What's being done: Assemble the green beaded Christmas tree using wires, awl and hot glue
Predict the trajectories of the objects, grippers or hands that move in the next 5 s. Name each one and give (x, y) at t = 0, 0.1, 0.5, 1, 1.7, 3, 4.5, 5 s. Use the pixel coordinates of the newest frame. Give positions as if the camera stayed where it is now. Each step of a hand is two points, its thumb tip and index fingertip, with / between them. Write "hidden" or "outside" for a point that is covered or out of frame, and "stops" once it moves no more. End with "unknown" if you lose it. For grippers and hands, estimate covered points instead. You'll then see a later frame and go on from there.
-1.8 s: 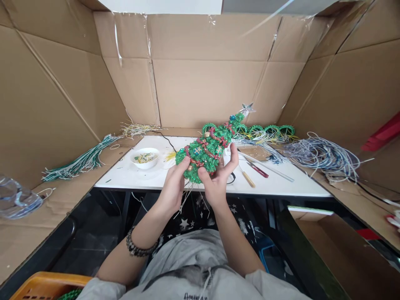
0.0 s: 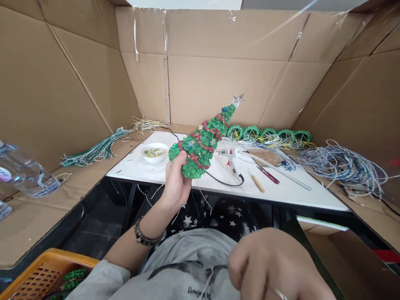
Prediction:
left hand: (187, 149)/(188, 151) (191, 151)/(189, 152) (194, 158)/(197, 156) (195, 160)/(193, 158) (196, 163)/(197, 165) (201, 163)/(203, 168) (200, 153)/(199, 162) (195, 151)/(194, 160)

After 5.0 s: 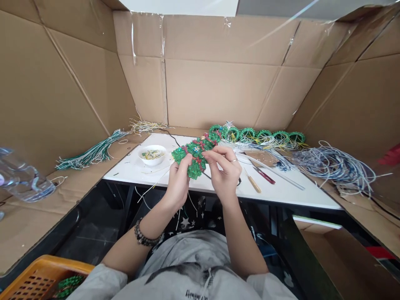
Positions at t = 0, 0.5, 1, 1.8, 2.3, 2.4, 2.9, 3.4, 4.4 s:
green beaded Christmas tree: (199, 152) (193, 147) (184, 144) (179, 141) stops
white hot glue gun: (236, 152) (236, 152) (230, 154) (208, 172) (209, 172) stops
left hand: (193, 153)/(192, 162) (183, 148)/(184, 154) (178, 145)/(180, 145) stops
right hand: (209, 155)/(201, 154) (225, 163)/(227, 172) (225, 158)/(228, 155) (215, 172)/(210, 170) (215, 172)/(211, 173) (215, 172)/(211, 174) (216, 173)/(211, 176) stops

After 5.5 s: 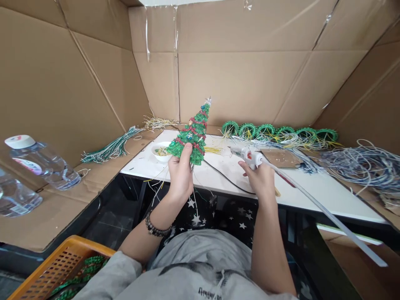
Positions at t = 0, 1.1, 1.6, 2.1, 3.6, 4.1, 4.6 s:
green beaded Christmas tree: (193, 135) (193, 134) (192, 133) (196, 136) (224, 147) (225, 150) (227, 151)

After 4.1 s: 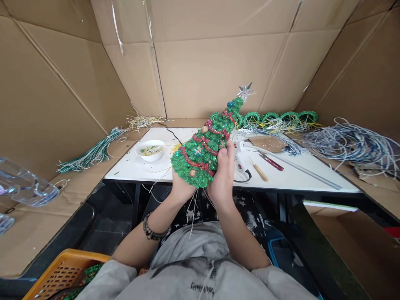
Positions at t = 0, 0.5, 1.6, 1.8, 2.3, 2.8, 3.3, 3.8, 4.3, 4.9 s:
green beaded Christmas tree: (207, 144) (208, 146) (209, 150) (207, 148) (207, 148) (207, 151) (208, 152) (218, 146) (220, 145) (187, 143)
right hand: (221, 150)/(222, 133) (222, 153)/(222, 136) (225, 155)/(220, 142) (223, 153)/(220, 139) (223, 153)/(218, 140) (222, 157)/(222, 139) (223, 155)/(226, 138) (236, 153)/(229, 139) (231, 162)/(237, 131) (257, 166)/(260, 167)

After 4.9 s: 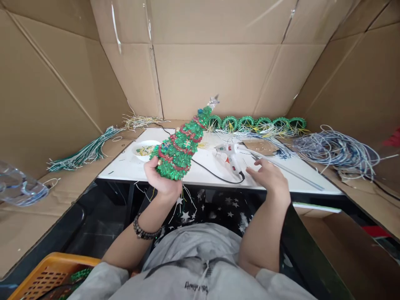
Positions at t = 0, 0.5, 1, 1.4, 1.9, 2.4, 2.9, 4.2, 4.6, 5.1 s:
green beaded Christmas tree: (183, 144) (189, 142) (189, 141) (193, 142) (193, 142) (194, 145) (195, 145) (201, 134) (215, 131) (219, 131)
wooden-handled awl: hidden hidden (242, 224) (234, 203) (235, 198) (237, 198) (232, 197) (218, 166) (227, 162) (225, 167)
left hand: (154, 155)/(163, 150) (161, 156)/(170, 146) (170, 156)/(175, 153) (174, 160)/(177, 149) (172, 161)/(178, 147) (178, 163)/(187, 163) (178, 158)/(174, 157) (179, 143)/(191, 143) (190, 147)/(188, 154) (192, 149)/(196, 153)

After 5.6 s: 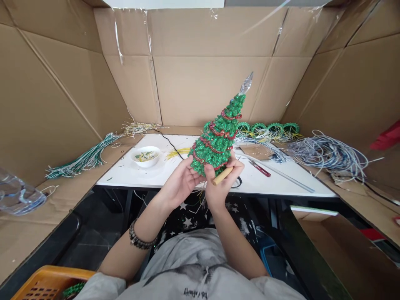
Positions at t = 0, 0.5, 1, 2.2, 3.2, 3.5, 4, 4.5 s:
green beaded Christmas tree: (218, 138) (201, 137) (197, 136) (213, 148) (207, 144) (208, 148) (199, 140) (195, 136)
wooden-handled awl: (225, 172) (211, 172) (216, 176) (248, 190) (235, 195) (225, 201) (238, 209) (260, 193)
left hand: (194, 154)/(203, 159) (174, 149)/(192, 149) (165, 153)/(185, 144) (181, 160)/(193, 153) (177, 158)/(189, 148) (189, 163)/(195, 152) (169, 150)/(186, 142) (162, 151)/(176, 140)
right hand: (208, 162)/(226, 167) (192, 171)/(211, 165) (208, 173)/(208, 163) (226, 172)/(220, 182) (214, 174)/(210, 179) (207, 174)/(206, 185) (220, 181)/(212, 180) (249, 179)/(248, 184)

